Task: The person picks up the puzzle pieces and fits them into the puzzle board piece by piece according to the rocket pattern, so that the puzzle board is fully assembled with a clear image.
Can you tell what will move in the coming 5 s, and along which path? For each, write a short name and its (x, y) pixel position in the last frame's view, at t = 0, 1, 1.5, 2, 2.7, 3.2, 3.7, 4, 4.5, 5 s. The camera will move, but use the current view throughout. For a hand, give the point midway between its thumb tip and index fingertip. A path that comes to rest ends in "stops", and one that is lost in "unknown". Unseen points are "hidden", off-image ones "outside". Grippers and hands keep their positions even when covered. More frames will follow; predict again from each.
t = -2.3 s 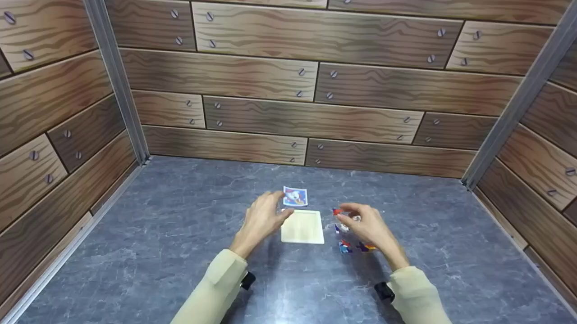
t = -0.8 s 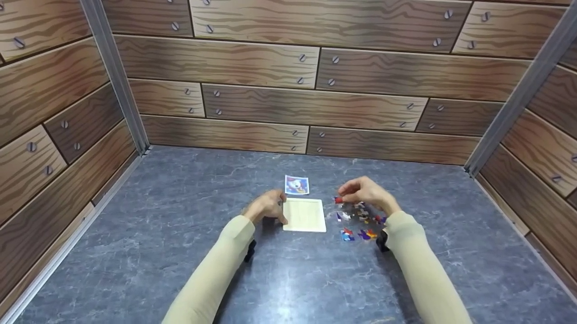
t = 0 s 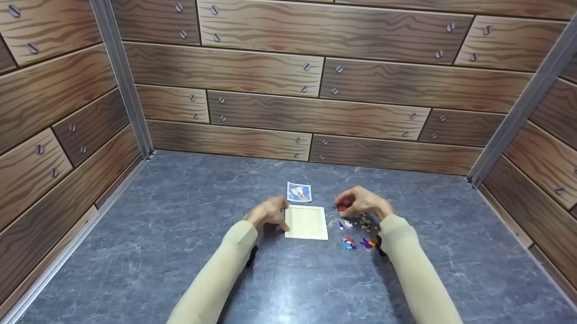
red corner puzzle piece: (342, 209) (342, 207) (332, 206) (320, 213) (305, 211) (299, 210) (296, 212) stops
right hand: (347, 213) (346, 213) (335, 209) (325, 214) (313, 214) (307, 213) stops

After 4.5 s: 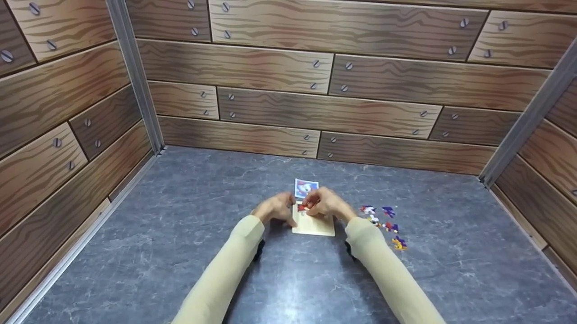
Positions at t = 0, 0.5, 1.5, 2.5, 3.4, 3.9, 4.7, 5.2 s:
right hand: (315, 214) (314, 213) (320, 213) (347, 208) (373, 211) stops

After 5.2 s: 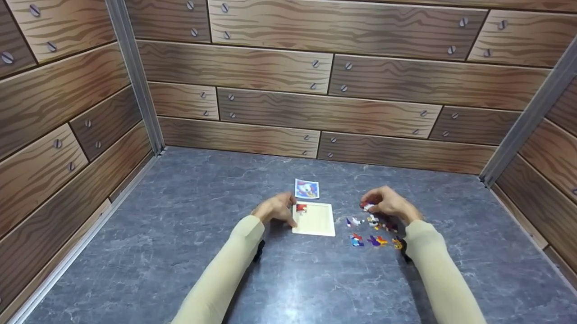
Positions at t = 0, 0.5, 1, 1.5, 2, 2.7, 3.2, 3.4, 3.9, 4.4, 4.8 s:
white, red and purple puzzle piece: (368, 207) (362, 208) (349, 208) (335, 206) (326, 207) (313, 207) stops
right hand: (372, 210) (367, 209) (354, 209) (341, 209) (334, 209) (324, 210) (321, 211) (322, 211) (321, 209) (321, 214) (321, 214)

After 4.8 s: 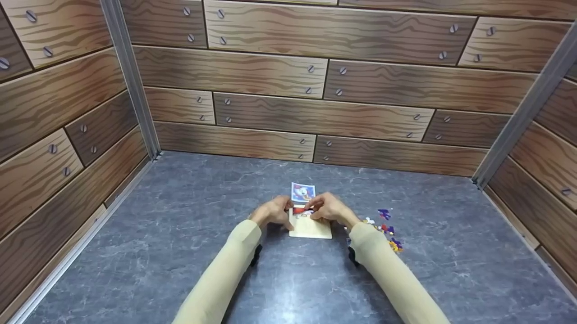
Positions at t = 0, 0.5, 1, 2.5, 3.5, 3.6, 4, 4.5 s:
right hand: (317, 217) (317, 216) (323, 215) (380, 212) (386, 218) stops

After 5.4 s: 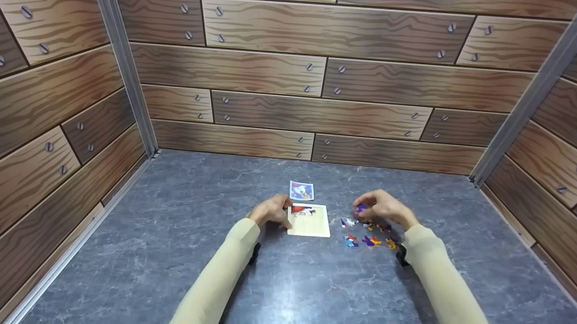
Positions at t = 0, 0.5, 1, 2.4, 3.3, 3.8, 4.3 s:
purple corner puzzle piece: (362, 209) (348, 208) (337, 208) (320, 209) stops
right hand: (363, 214) (351, 213) (341, 215) (326, 214) stops

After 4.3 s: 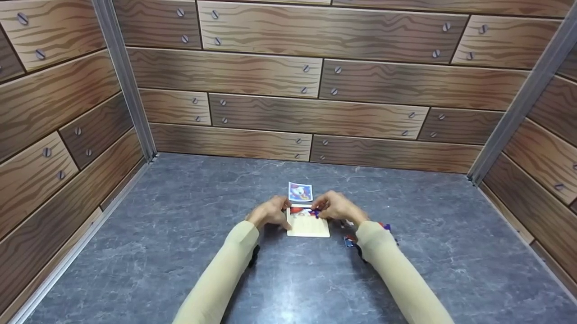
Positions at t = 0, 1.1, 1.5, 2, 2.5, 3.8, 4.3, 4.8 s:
white and blue puzzle piece: (346, 223) (346, 223) (345, 223) (344, 222) (344, 221) (324, 215) (314, 217) (301, 219)
right hand: (324, 216) (347, 221) (349, 225) (350, 227) (350, 226) (328, 219) (320, 221) (311, 222)

